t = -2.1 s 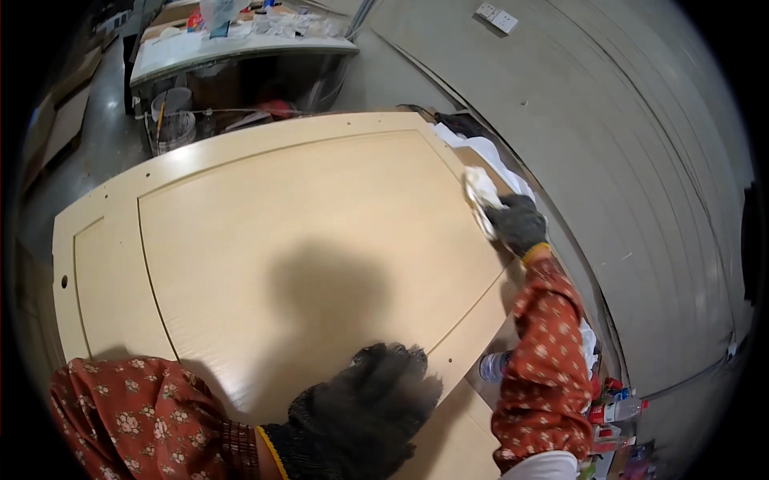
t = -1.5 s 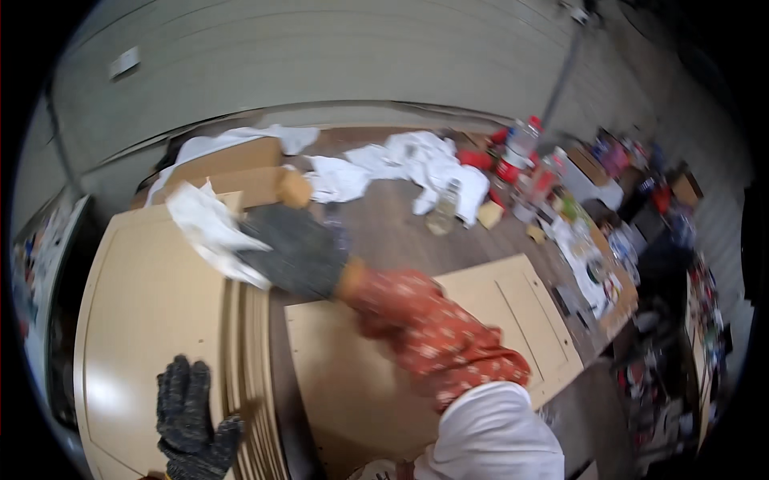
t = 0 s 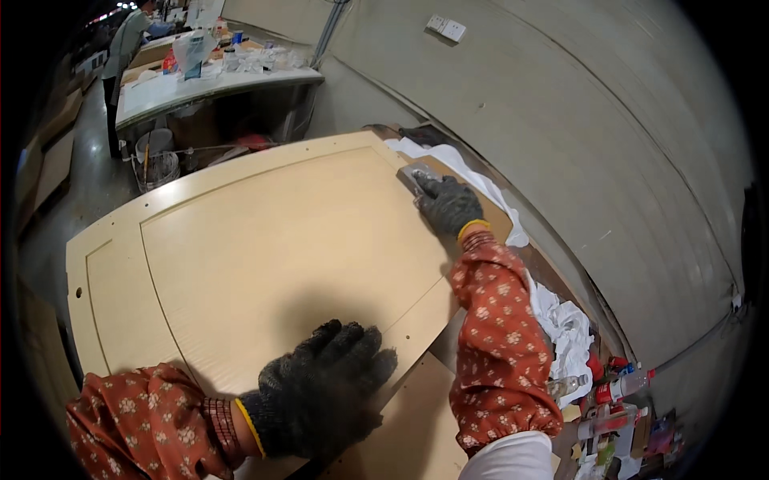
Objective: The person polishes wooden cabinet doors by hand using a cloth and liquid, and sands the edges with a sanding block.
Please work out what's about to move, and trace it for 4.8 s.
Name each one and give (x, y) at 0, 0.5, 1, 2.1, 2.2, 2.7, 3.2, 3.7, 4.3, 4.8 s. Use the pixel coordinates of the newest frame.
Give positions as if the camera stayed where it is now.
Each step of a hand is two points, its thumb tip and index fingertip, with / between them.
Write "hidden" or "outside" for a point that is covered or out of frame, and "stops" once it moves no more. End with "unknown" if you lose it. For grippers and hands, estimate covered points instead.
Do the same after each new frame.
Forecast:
gray sanding block: (416, 178) (433, 193) (391, 146) (166, 419) (136, 418) (110, 403) hidden (65, 391) (62, 377) hidden
left hand: (374, 417)/(387, 357) (382, 415)/(395, 360) (388, 414)/(399, 357) (108, 381)/(92, 347) (111, 391)/(94, 359) (147, 437)/(131, 404) (148, 413)/(106, 360) (186, 427)/(130, 381) (181, 429)/(130, 379) (173, 424)/(131, 383)
right hand: (424, 205)/(430, 185) (444, 219)/(451, 204) (397, 165)/(400, 151) (305, 372)/(253, 339) (261, 381)/(209, 343) (208, 391)/(169, 346) (187, 424)/(149, 386) (147, 384)/(118, 346) (139, 373)/(111, 340) (223, 442)/(185, 404)

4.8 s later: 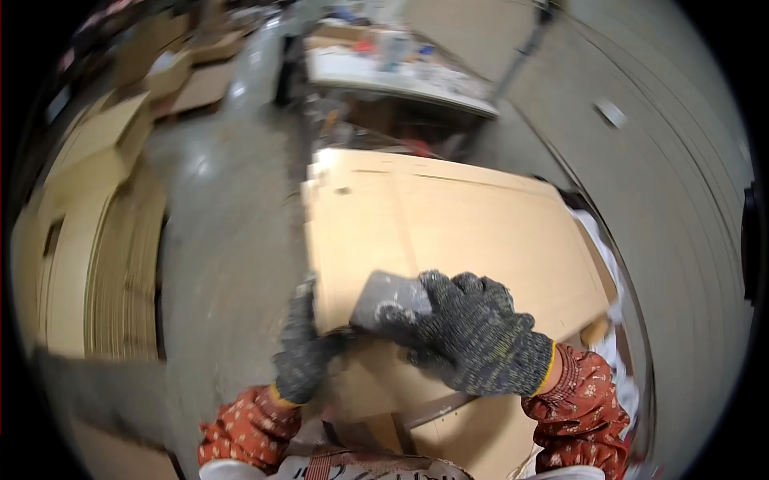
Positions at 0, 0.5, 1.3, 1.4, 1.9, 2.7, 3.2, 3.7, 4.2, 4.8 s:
stained white cloth: (532, 468) (532, 468) (535, 477) (530, 460) (593, 220) (573, 229) (571, 231) (540, 181) (602, 292) (610, 303)
gray sanding block: (389, 304) (571, 476) hidden hidden hidden hidden hidden hidden hidden hidden
thin yellow sanding pad: hidden outside outside outside outside (613, 279) (601, 342) (536, 419) stops
small plastic bottle with blue label: hidden (595, 385) (595, 385) (595, 385) (595, 385) (595, 385) (595, 385) (595, 385) (611, 348) (621, 328)
left hand: (341, 328)/(316, 281) (467, 392)/(482, 346) outside outside/(526, 471) (594, 242)/(596, 207) (569, 249)/(571, 240) (562, 232)/(570, 219) (538, 181)/(548, 162) (607, 279)/(610, 279) (612, 300)/(619, 285)
right hand: (422, 345)/(409, 307) outside/(573, 475) outside outside outside (622, 275)/(621, 268) (586, 347)/(608, 337) (580, 395)/(604, 396) (591, 360)/(613, 340) (601, 341)/(623, 319)

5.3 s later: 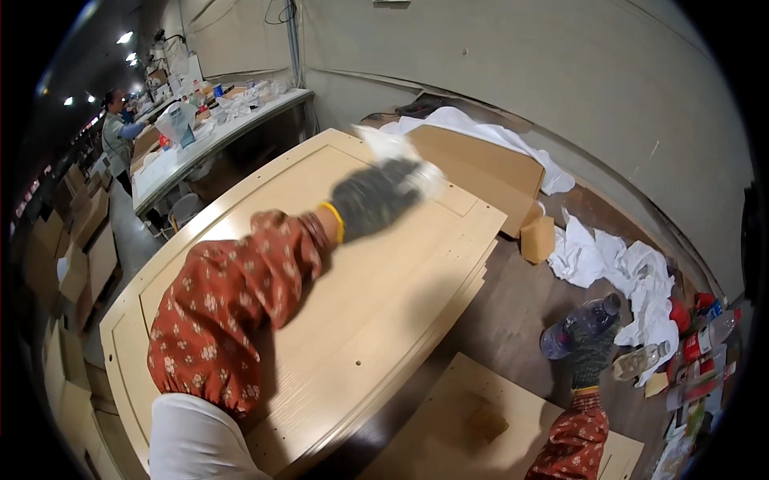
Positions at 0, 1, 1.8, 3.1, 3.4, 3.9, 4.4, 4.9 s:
stained white cloth: (404, 158) (405, 184) (156, 405) (159, 379) (128, 295) (109, 335) (157, 371) (179, 319)
thin yellow sanding pad: (488, 421) (488, 421) (488, 421) (488, 421) (488, 421) (488, 421) (488, 421) (500, 387)
left hand: (409, 196)/(413, 170) (396, 229)/(410, 197) (168, 456)/(156, 430) (181, 437)/(166, 402) (133, 334)/(127, 329) (149, 348)/(141, 323) (150, 366)/(141, 325) (252, 297)/(269, 269)
right hand: (571, 321)/(592, 304) (597, 318)/(617, 304) (266, 398)/(246, 349) (278, 389)/(250, 350) (277, 395)/(254, 350) (569, 404)/(580, 367) (528, 431)/(536, 408) (506, 399)/(511, 362)

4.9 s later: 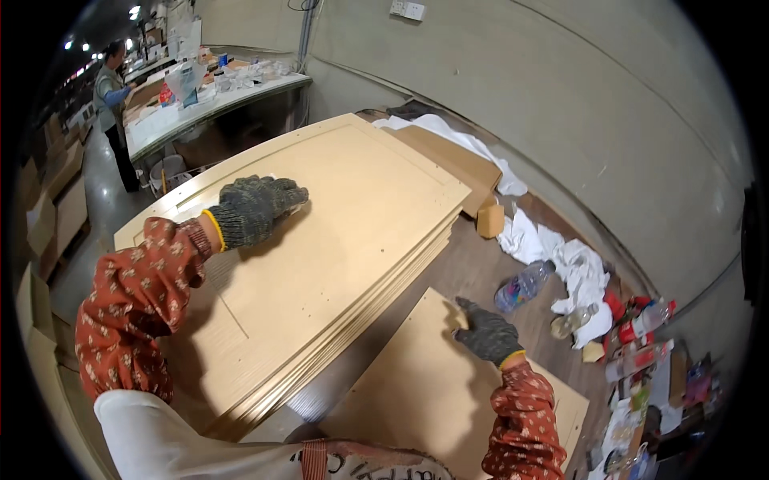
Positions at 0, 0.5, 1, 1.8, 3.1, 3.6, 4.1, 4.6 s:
stained white cloth: (219, 226) (236, 201) (240, 202) (239, 202) (222, 206) (126, 310) (113, 272) (132, 241)
thin yellow sanding pad: (459, 317) (475, 177) (384, 135) (356, 121) (449, 174) (381, 231) (216, 348) (146, 280)
left hand: (284, 217)/(302, 198) (302, 221)/(318, 198) (304, 227)/(322, 199) (309, 225)/(327, 199) (294, 232)/(310, 211) (165, 351)/(169, 335) (142, 312)/(146, 293) (153, 270)/(154, 250)
right hand: (463, 331)/(466, 303) (475, 191)/(478, 174) (395, 141)/(390, 127) (361, 122)/(360, 110) (462, 173)/(454, 157) (398, 236)/(392, 200) (253, 348)/(220, 317) (163, 278)/(162, 259)

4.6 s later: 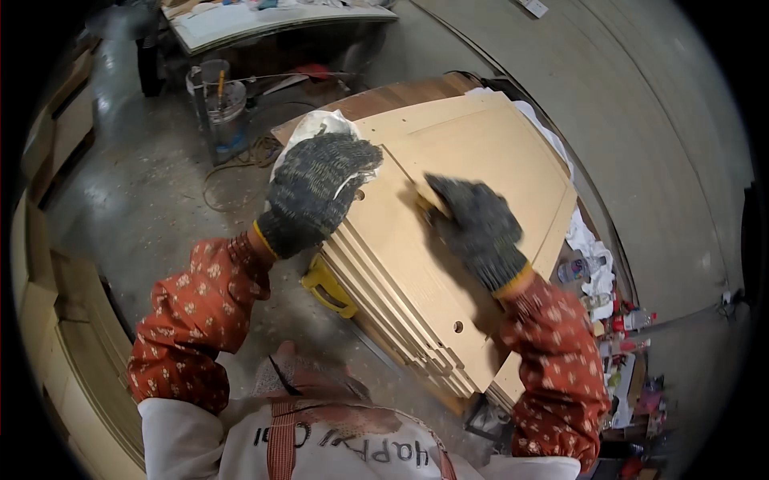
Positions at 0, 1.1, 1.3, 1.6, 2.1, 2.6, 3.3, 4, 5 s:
stained white cloth: (317, 134) (309, 176) (326, 157) (327, 156) (324, 156) (332, 152) (342, 135) (300, 183) (436, 271)
thin yellow sanding pad: (423, 202) (430, 332) (338, 227) (406, 298) (401, 295) (453, 335) (450, 383) (467, 415) outside
left hand: (356, 182)/(372, 158) (366, 148)/(391, 147) (359, 148)/(385, 152) (341, 160)/(380, 147) (323, 191)/(369, 150) (314, 194)/(368, 150) (311, 230)/(347, 231) (358, 213)/(372, 198) (468, 249)/(484, 241)
right hand: (427, 201)/(425, 177) (423, 348)/(450, 325) (350, 271)/(373, 230) (387, 305)/(426, 286) (391, 318)/(421, 284) (441, 350)/(468, 318) (431, 392)/(462, 393) (449, 419)/(484, 419) outside

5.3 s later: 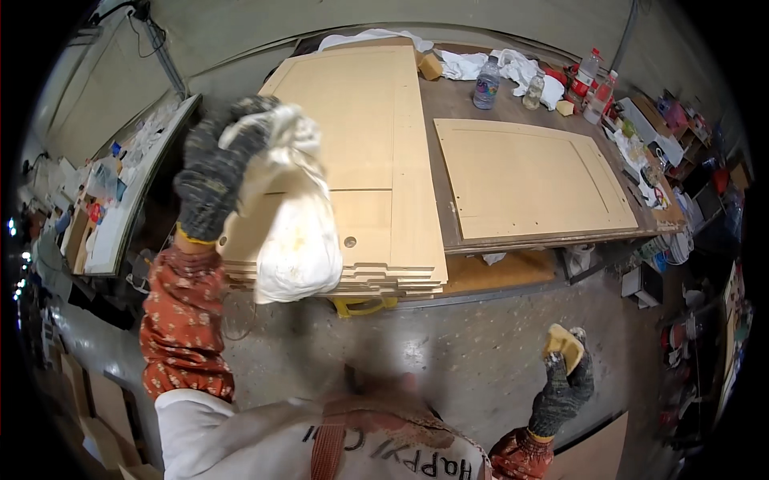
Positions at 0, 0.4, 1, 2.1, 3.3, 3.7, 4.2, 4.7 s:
stained white cloth: (293, 210) (305, 244) (324, 269) (325, 271) (482, 235) (563, 133) (567, 163) (567, 163)
thin yellow sanding pad: (564, 346) (504, 297) (454, 277) (459, 272) (614, 283) (650, 255) (629, 164) (622, 189)
left hand: (267, 130)/(271, 97) (315, 180)/(328, 158) (324, 194)/(336, 161) (327, 197)/(340, 166) (497, 233)/(502, 204) (594, 150)/(596, 136) (578, 199)/(572, 176) (584, 242)/(579, 229)
right hand: (553, 355)/(576, 336) (485, 300)/(501, 270) (432, 266)/(400, 220) (424, 294)/(407, 254) (635, 271)/(638, 256) (660, 238)/(664, 227) (638, 166)/(638, 153) (629, 144)/(630, 146)

